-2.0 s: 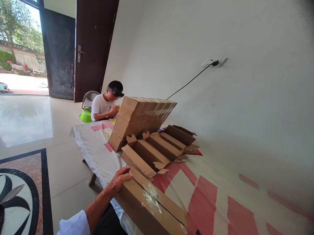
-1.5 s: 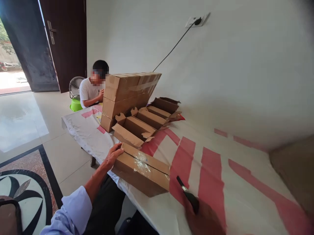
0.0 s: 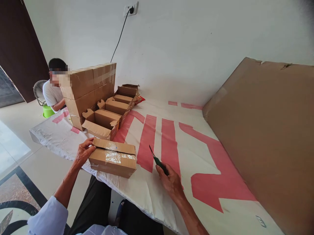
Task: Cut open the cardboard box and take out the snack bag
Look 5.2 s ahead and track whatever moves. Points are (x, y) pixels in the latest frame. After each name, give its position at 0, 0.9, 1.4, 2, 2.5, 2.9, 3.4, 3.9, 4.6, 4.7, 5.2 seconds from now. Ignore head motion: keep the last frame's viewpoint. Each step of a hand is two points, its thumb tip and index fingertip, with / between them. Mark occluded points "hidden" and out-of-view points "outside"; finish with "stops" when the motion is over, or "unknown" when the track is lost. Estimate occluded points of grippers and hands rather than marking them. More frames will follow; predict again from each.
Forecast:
small taped cardboard box: (113, 158) (109, 157) (123, 161) (124, 162) (123, 162) (124, 161) (124, 161) (127, 163) stops
green-handled knife: (159, 163) (159, 165) (180, 161) (147, 161) (136, 156) (134, 154) (190, 170) (203, 190) (210, 198) stops
left hand: (97, 146)/(96, 146) (94, 143)/(92, 141) (106, 148)/(105, 149) (107, 147)/(107, 150) (107, 147)/(108, 149) (107, 147)/(107, 149) (106, 147)/(108, 148) (108, 150)/(110, 148) (114, 147)/(117, 149) (115, 149)/(117, 149) (117, 153)/(115, 151)
right hand: (157, 165)/(156, 164) (157, 170)/(154, 165) (175, 166)/(170, 165) (148, 164)/(142, 159) (139, 158)/(132, 153) (138, 154)/(136, 155) (196, 176)/(192, 172) (202, 194)/(205, 195) (156, 171)/(155, 164) (153, 170)/(152, 163) (146, 167)/(144, 158)

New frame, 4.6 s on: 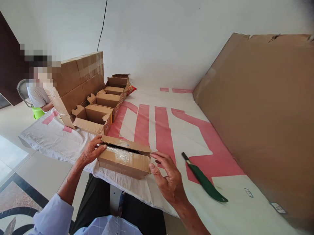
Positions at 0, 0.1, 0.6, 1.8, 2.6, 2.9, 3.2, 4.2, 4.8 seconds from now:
left hand: (107, 145)/(110, 145) (108, 146)/(110, 146) (110, 151)/(109, 148) (110, 153)/(107, 149) (110, 154)/(107, 150) (110, 157)/(107, 150) (110, 159)/(106, 150) (107, 168)/(107, 156) (111, 180)/(110, 158)
right hand: (151, 163)/(149, 156) (148, 163)/(146, 156) (140, 161)/(138, 152) (134, 160)/(131, 151) (134, 159)/(132, 154) (135, 158)/(132, 154) (135, 161)/(134, 155) (139, 147)/(137, 138) (138, 148)/(135, 140)

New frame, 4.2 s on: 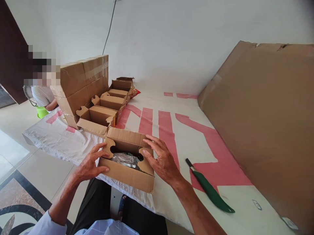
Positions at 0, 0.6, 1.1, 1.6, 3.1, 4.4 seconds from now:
left hand: (110, 169)/(111, 157) (114, 182)/(114, 159) (115, 178)/(113, 152) (114, 163)/(116, 150) (115, 160)/(118, 155) (115, 156)/(117, 151)
right hand: (144, 149)/(141, 141) (142, 150)/(139, 143) (144, 152)/(140, 143) (147, 158)/(141, 150) (145, 163)/(141, 157) (137, 162)/(138, 155)

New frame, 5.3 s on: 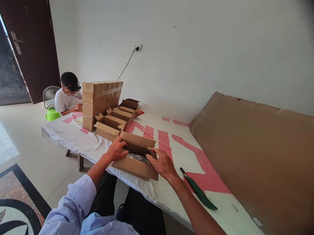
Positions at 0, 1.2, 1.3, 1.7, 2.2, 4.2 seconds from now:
small taped cardboard box: (136, 159) (138, 155) (138, 156) (138, 157) (138, 156) (143, 166)
open empty cardboard box: (109, 127) (109, 127) (109, 127) (109, 127) (109, 127) (116, 119)
left hand: (127, 151)/(128, 147) (127, 150)/(129, 147) (126, 150)/(129, 147) (126, 152)/(129, 148) (127, 148)/(126, 146) (119, 126)/(111, 125)
right hand: (147, 154)/(147, 150) (149, 161)/(146, 155) (148, 162)/(145, 156) (147, 161)/(145, 161) (142, 160)/(139, 155) (149, 168)/(142, 161)

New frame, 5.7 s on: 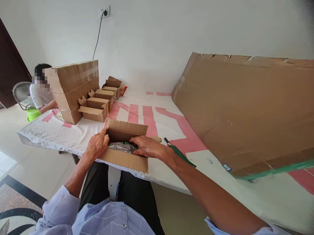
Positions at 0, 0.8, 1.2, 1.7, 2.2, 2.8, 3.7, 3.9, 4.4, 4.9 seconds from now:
green and clear snack bag: (122, 148) (119, 143) (122, 141) (126, 136) (129, 126) (124, 124) (117, 121) stops
left hand: (106, 136)/(108, 128) (103, 139)/(108, 130) (109, 137)/(111, 130) (107, 135)/(110, 127) (114, 140)/(115, 142) unknown
right hand: (133, 153)/(130, 146) (130, 140)/(130, 145) (129, 134)/(127, 138) (133, 125)/(131, 130) (140, 112)/(138, 117) (120, 104)/(121, 110) (126, 117)/(121, 118) (128, 119)/(123, 120) (128, 120)/(123, 122) (129, 122)/(123, 122)

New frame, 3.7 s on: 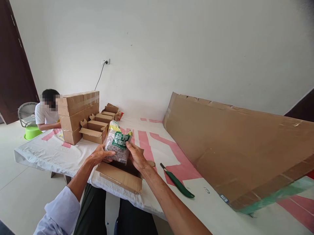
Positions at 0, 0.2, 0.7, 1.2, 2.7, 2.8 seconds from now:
green and clear snack bag: (118, 144) (119, 144) (119, 145) (118, 145) (119, 150) (119, 150)
left hand: (116, 153)/(115, 149) (117, 157)/(116, 152) (117, 158)/(117, 153) (116, 157)/(116, 152) (116, 142)/(118, 140) (114, 140)/(117, 141)

